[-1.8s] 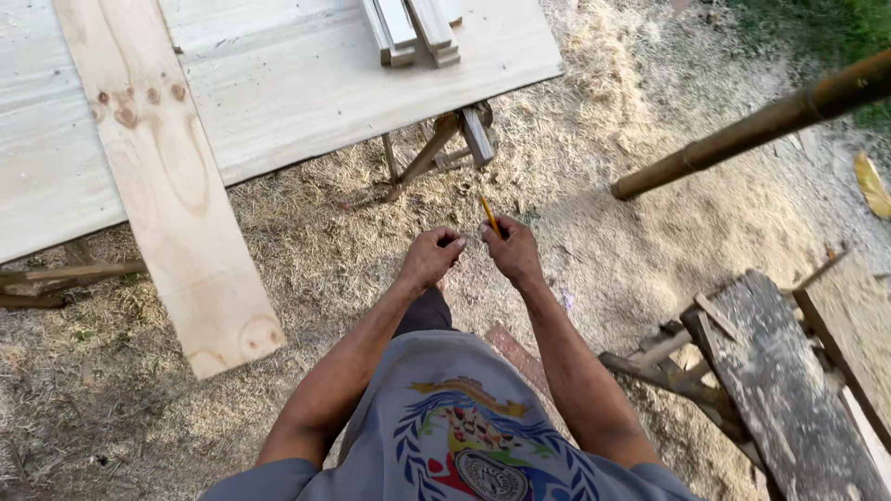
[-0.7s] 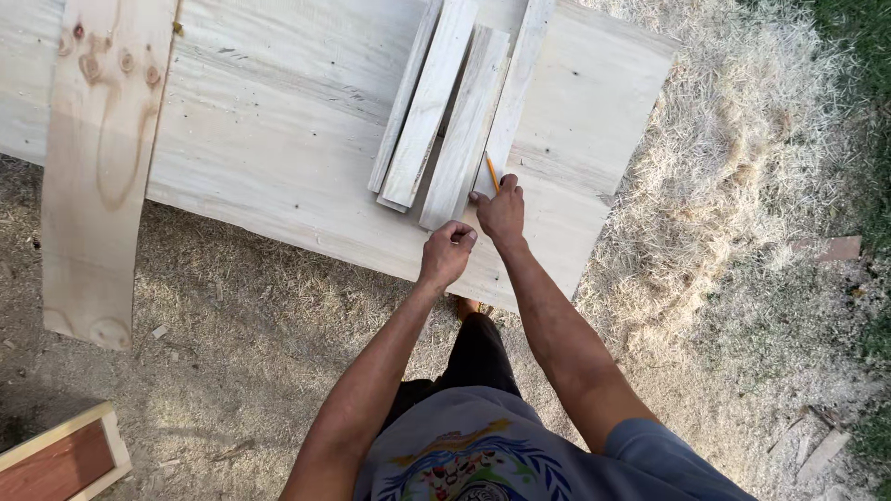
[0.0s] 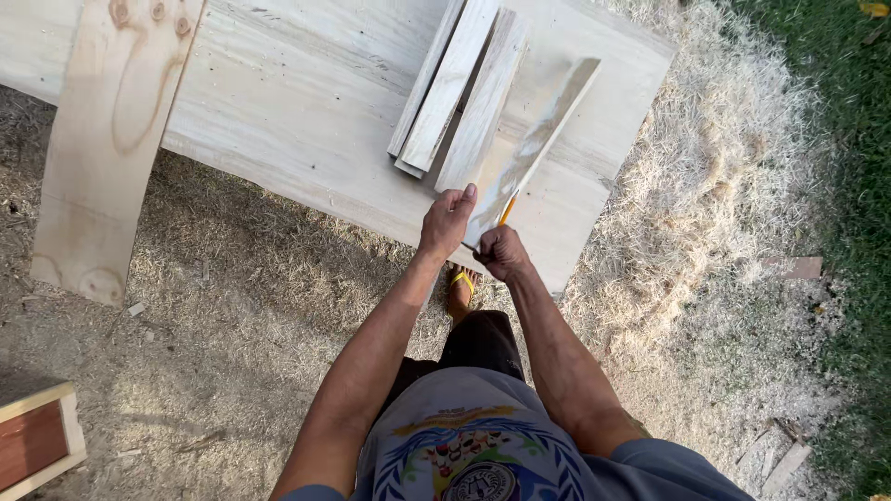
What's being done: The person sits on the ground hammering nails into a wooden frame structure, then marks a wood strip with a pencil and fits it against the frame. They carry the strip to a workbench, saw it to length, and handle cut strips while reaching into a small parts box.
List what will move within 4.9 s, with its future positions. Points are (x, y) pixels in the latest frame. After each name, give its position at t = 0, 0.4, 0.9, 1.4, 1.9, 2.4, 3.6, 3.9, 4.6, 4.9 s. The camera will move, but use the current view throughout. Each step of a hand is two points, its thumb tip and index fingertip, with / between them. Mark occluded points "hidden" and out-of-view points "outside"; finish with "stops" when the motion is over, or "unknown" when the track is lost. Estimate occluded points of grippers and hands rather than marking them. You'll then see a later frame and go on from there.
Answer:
yellow pencil: (507, 212) (453, 220) (294, 208) (123, 245) (9, 245) outside outside outside outside outside
pale wood strip: (533, 153) (427, 124) (194, 274) (43, 296) outside outside outside outside outside outside
left hand: (475, 188)/(469, 201) (441, 185)/(445, 187) (273, 264)/(292, 272) (204, 268)/(193, 258) (73, 272)/(97, 281) (5, 271)/(21, 288) outside outside outside outside
right hand: (479, 244)/(492, 242) (447, 266)/(434, 228) (285, 232)/(291, 239) (129, 279)/(151, 278) (18, 280)/(42, 280) outside outside outside outside outside

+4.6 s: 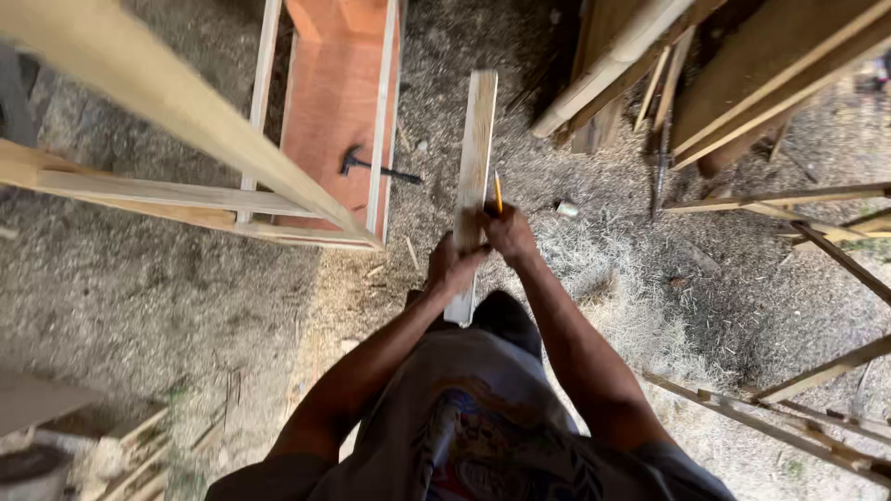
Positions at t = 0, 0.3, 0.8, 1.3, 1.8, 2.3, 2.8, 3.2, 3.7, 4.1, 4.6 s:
yellow pencil: (498, 195) (480, 153) (461, 92) (438, 70) (407, 64) (378, 54) (352, 69) (357, 63) (349, 63) (338, 77) (363, 76)
pale wood strip: (472, 195) (453, 165) (444, 115) (423, 92) (385, 76) (338, 49) (315, 38) (326, 37) (326, 36) (323, 40) (333, 36)
left hand: (489, 250)/(477, 258) (489, 215)/(462, 208) (514, 141)/(489, 164) (501, 116)/(485, 129) (466, 104)/(456, 116) (420, 73)/(413, 79) (362, 70)/(356, 79) (346, 57)/(348, 66) (338, 54)/(340, 64) (334, 73)/(331, 80) (363, 85)/(356, 87)
right hand: (481, 211)/(476, 218) (467, 171)/(459, 173) (452, 119)/(456, 126) (437, 91)/(436, 95) (424, 79)/(405, 56) (399, 58)/(387, 49) (386, 73)/(363, 57) (398, 72)/(381, 34) (393, 67)/(391, 37) stops

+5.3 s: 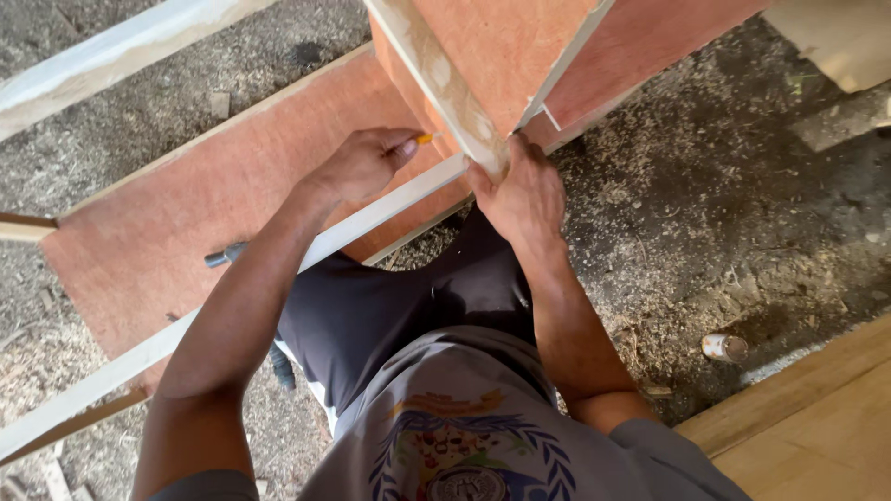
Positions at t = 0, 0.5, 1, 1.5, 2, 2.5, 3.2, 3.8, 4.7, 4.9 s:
yellow pencil: (420, 139) (449, 143) hidden hidden hidden (456, 150) (348, 94) (341, 167) (305, 303) (312, 317)
pale wood strip: (429, 67) (430, 70) (430, 70) (433, 75) (439, 77) (437, 72) (420, 114) (354, 101) (274, 239) (271, 254)
left hand: (413, 147)/(425, 135) (446, 147)/(460, 140) (451, 155)/(471, 140) (455, 153)/(474, 142) (456, 148)/(476, 140) (450, 151)/(467, 145) (346, 118)/(353, 95) (428, 182)/(347, 147) (337, 274)/(327, 280) (329, 286)/(304, 305)
right hand: (471, 166)/(509, 143) (469, 163)/(510, 136) (469, 167)/(511, 142) (471, 166)/(508, 156) (474, 166)/(508, 153) (473, 166)/(508, 156) (479, 173)/(457, 185) (446, 150)/(379, 167) (403, 304)/(396, 295) (401, 282)/(405, 282)

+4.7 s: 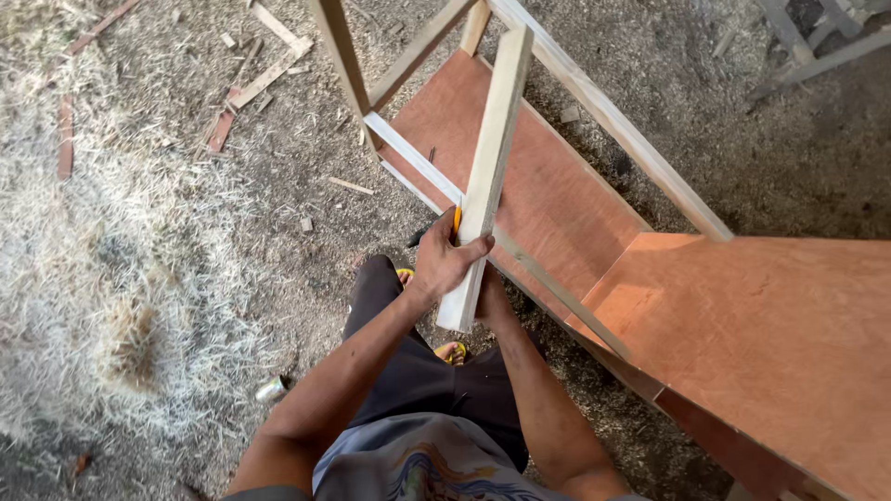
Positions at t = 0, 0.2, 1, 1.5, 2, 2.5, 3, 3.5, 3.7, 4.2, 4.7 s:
yellow pencil: (457, 220) (448, 227) (415, 258) (394, 277) hidden hidden hidden hidden hidden hidden hidden
pale wood strip: (486, 174) (471, 171) (448, 203) (371, 203) (220, 15) outside outside outside outside outside outside
left hand: (488, 242)/(472, 226) (475, 235)/(448, 213) (428, 274)/(412, 235) (361, 293)/(340, 252) (209, 160)/(175, 150) outside outside outside outside outside outside
right hand: (454, 272)/(456, 262) (466, 264)/(466, 265) (485, 227)/(483, 222) (390, 235)/(369, 222) (229, 65)/(228, 65) outside outside outside outside (712, 66)/(710, 71) (837, 60)/(843, 62)

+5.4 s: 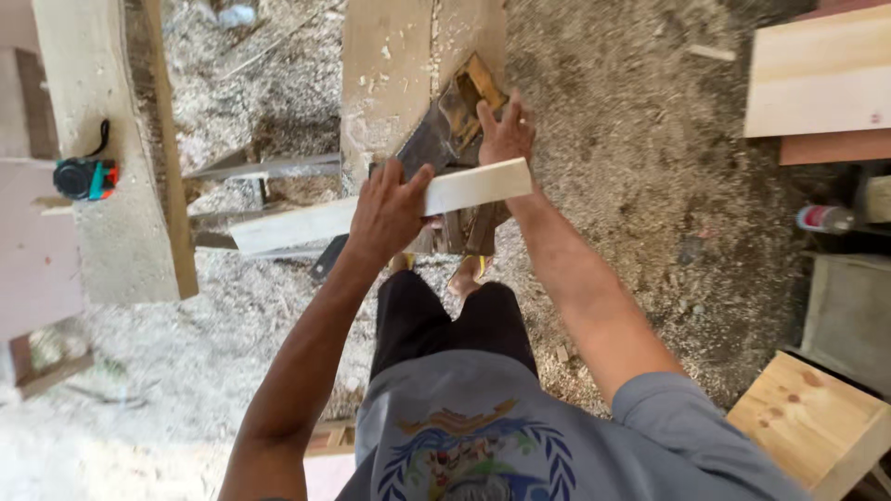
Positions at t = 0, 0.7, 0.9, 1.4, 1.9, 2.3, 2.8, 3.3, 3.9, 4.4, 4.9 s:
pale wood strip: (383, 207) (404, 163) (416, 155) (428, 170) (425, 177) (418, 183) (415, 185) stops
hand saw with wooden handle: (427, 146) (584, 117) (602, 150) (509, 176) (499, 182) (495, 188) (493, 194) (494, 184) (488, 215) (485, 233) (483, 251)
left hand: (431, 212)/(429, 167) (464, 191)/(470, 134) (478, 185)/(490, 121) (488, 200)/(483, 143) (493, 161)/(473, 155) (484, 168)/(468, 162) (477, 172)/(463, 167) (480, 171)/(464, 167) (475, 168)/(463, 162) (471, 171)/(459, 165) (468, 174)/(456, 168)
right hand: (476, 102)/(498, 65) (568, 165)/(574, 170) (554, 221)/(566, 219) (504, 259)/(514, 259) (501, 263)/(514, 237) (498, 269)/(511, 242) (494, 270)/(508, 242) (496, 261)/(510, 237) (486, 302)/(506, 275) (487, 331)/(505, 302) (482, 343)/(500, 312)

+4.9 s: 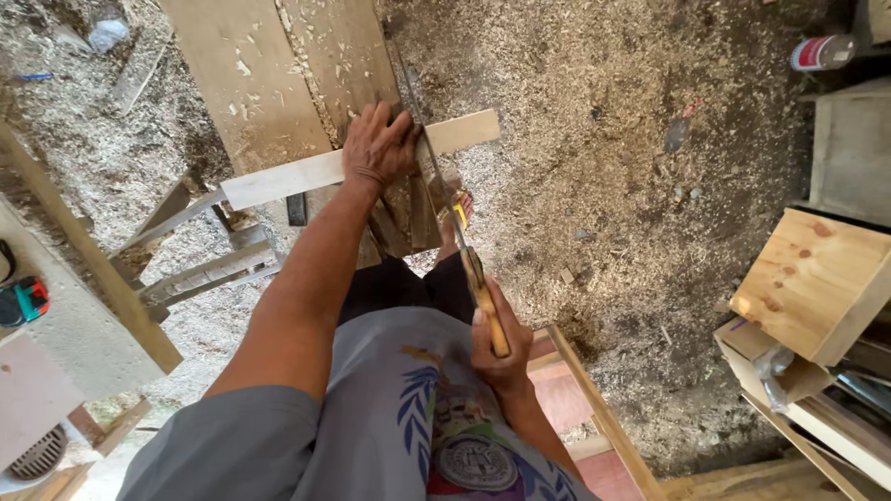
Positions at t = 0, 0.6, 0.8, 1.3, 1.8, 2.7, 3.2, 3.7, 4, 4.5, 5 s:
pale wood strip: (361, 160) (359, 160) (356, 160) (359, 165) (365, 168) (372, 177) (372, 183) (366, 180) (373, 177) stops
hand saw with wooden handle: (452, 216) (431, 160) (438, 182) (447, 217) (457, 224) (460, 232) (461, 236) (443, 218) (456, 225) (454, 231) (455, 234)
left hand: (418, 128)/(404, 126) (416, 129)/(404, 127) (414, 128)/(403, 126) (413, 135)/(403, 131) (419, 138)/(411, 132) (424, 153)/(418, 144) (425, 158)/(417, 151) (419, 157)/(412, 150) (420, 162)/(421, 136) (424, 149)/(418, 141) (425, 150)/(419, 141)
right hand: (479, 305)/(488, 269) (455, 229)/(462, 200) (458, 259)/(466, 228) (472, 299)/(482, 265) (489, 318)/(496, 282) (489, 318)/(497, 281) (488, 325)/(500, 289) (467, 299)/(480, 264) (478, 307)/(490, 275) (476, 308)/(490, 278) (472, 276)/(483, 253)

